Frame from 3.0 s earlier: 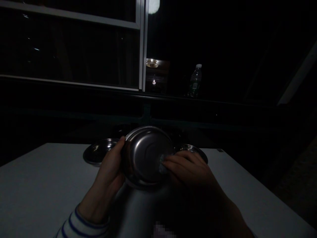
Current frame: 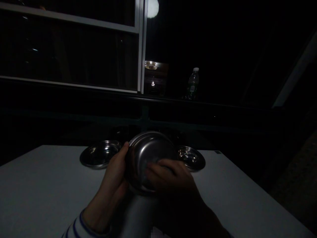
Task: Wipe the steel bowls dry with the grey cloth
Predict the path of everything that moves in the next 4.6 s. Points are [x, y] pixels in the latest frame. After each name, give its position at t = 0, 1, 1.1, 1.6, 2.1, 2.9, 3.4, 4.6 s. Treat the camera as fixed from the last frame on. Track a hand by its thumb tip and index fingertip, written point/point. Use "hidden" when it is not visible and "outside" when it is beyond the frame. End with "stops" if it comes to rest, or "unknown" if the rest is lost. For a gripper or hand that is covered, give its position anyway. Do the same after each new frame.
deep steel bowl: [151, 163] [154, 168] [154, 167] [153, 173] [153, 176] [151, 166] [154, 173] hidden
grey cloth: [146, 172] [165, 154] [142, 172] [151, 157] [153, 156] [137, 176] [164, 149] [134, 172]
left hand: [132, 144]/[138, 147] [136, 146]/[142, 150] [137, 146]/[141, 151] [138, 148]/[142, 153] [142, 150]/[145, 154] [137, 149]/[141, 151] [144, 149]/[148, 154] unknown
right hand: [157, 175]/[149, 166] [166, 166]/[159, 158] [158, 174]/[149, 168] [155, 173]/[148, 161] [155, 169]/[148, 159] [138, 189]/[132, 182] [169, 155]/[162, 147] [139, 188]/[131, 182]

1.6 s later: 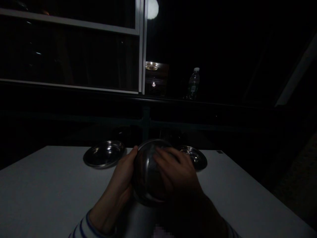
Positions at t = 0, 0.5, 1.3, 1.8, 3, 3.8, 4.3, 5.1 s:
deep steel bowl: [155, 172] [154, 175] [152, 166] [155, 172] hidden [150, 154] [153, 158] [154, 178]
grey cloth: [153, 157] [154, 156] [138, 175] [165, 148] [136, 171] [144, 165] [145, 165] [150, 163]
right hand: [156, 172]/[150, 161] [156, 168]/[149, 158] [140, 188]/[134, 180] [170, 154]/[163, 146] [141, 187]/[133, 181] [149, 181]/[141, 168] [140, 185]/[131, 171] [157, 170]/[150, 156]

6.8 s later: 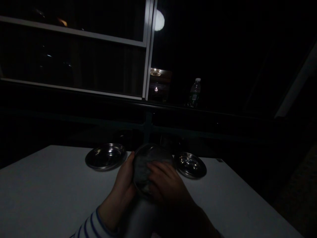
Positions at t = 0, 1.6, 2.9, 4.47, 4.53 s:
deep steel bowl: [154, 171] hidden [160, 180] [147, 161] [147, 161]
grey cloth: [148, 167] [158, 158] [168, 157] [166, 159] [162, 160]
right hand: [160, 178]/[154, 172] [164, 173]/[155, 161] [174, 160]/[165, 153] [161, 181]/[167, 160] [158, 181]/[164, 161]

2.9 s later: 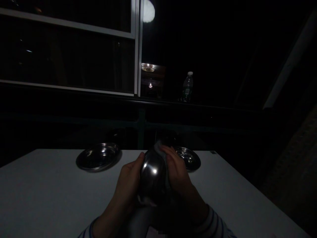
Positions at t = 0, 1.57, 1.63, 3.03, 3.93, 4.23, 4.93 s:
deep steel bowl: [154, 176] [140, 158] [140, 159] [143, 167] [148, 167] [151, 171] [156, 170]
grey cloth: [161, 153] [158, 155] [154, 156] [141, 162] [144, 159] [149, 158] [172, 163]
left hand: [147, 153]/[152, 165] [127, 149]/[132, 143] [126, 148]/[132, 143] [133, 154]/[139, 153] [132, 150]/[144, 164] [140, 152]/[145, 175] [141, 152]/[147, 165]
right hand: [167, 156]/[158, 149] [154, 177]/[159, 156] [151, 178]/[155, 157] [135, 190]/[128, 174] [144, 183]/[138, 170] [156, 175]/[147, 159] [175, 150]/[166, 143]

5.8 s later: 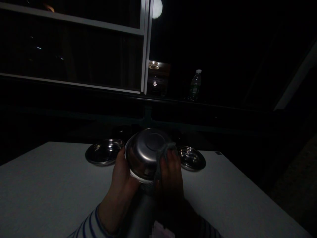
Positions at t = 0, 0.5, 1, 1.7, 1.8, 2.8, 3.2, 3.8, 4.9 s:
deep steel bowl: [149, 155] [148, 154] [154, 169] [149, 161] [149, 161] [149, 163] [151, 168] [155, 178] [145, 169]
grey cloth: [162, 157] [152, 163] [157, 150] [156, 155] [162, 153] [147, 167] [161, 157] [167, 156] [180, 154]
left hand: [136, 145]/[141, 140] [134, 144]/[140, 141] [143, 150]/[148, 151] [133, 146]/[139, 146] [134, 145]/[139, 146] [135, 149]/[140, 148] unknown
right hand: [157, 178]/[159, 159] [149, 186]/[143, 172] [159, 171]/[154, 151] [155, 175]/[151, 155] [162, 168]/[159, 149] [139, 189]/[131, 176] [157, 176]/[160, 158] [169, 160]/[164, 146] [184, 153]/[180, 139]

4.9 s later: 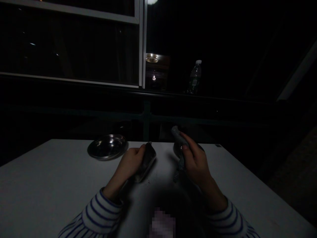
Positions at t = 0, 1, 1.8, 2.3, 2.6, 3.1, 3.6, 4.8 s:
deep steel bowl: [145, 162] [149, 170] stops
grey cloth: [179, 147] [184, 149] [175, 155] [173, 152] [177, 159] [176, 159] [175, 163] [191, 157]
left hand: [147, 146]/[145, 161] [170, 184]/[160, 192] [171, 145]/[170, 147] [172, 143]/[173, 152] [171, 148]/[169, 153] [167, 143]/[168, 147] [176, 147]/[172, 148] [189, 174]/[185, 158]
right hand: [183, 146]/[179, 132] [187, 141]/[182, 133] [186, 158]/[178, 149] [175, 162]/[171, 150] [185, 149]/[178, 146] [189, 147]/[186, 138] [177, 153]/[172, 150] [205, 139]/[199, 135]

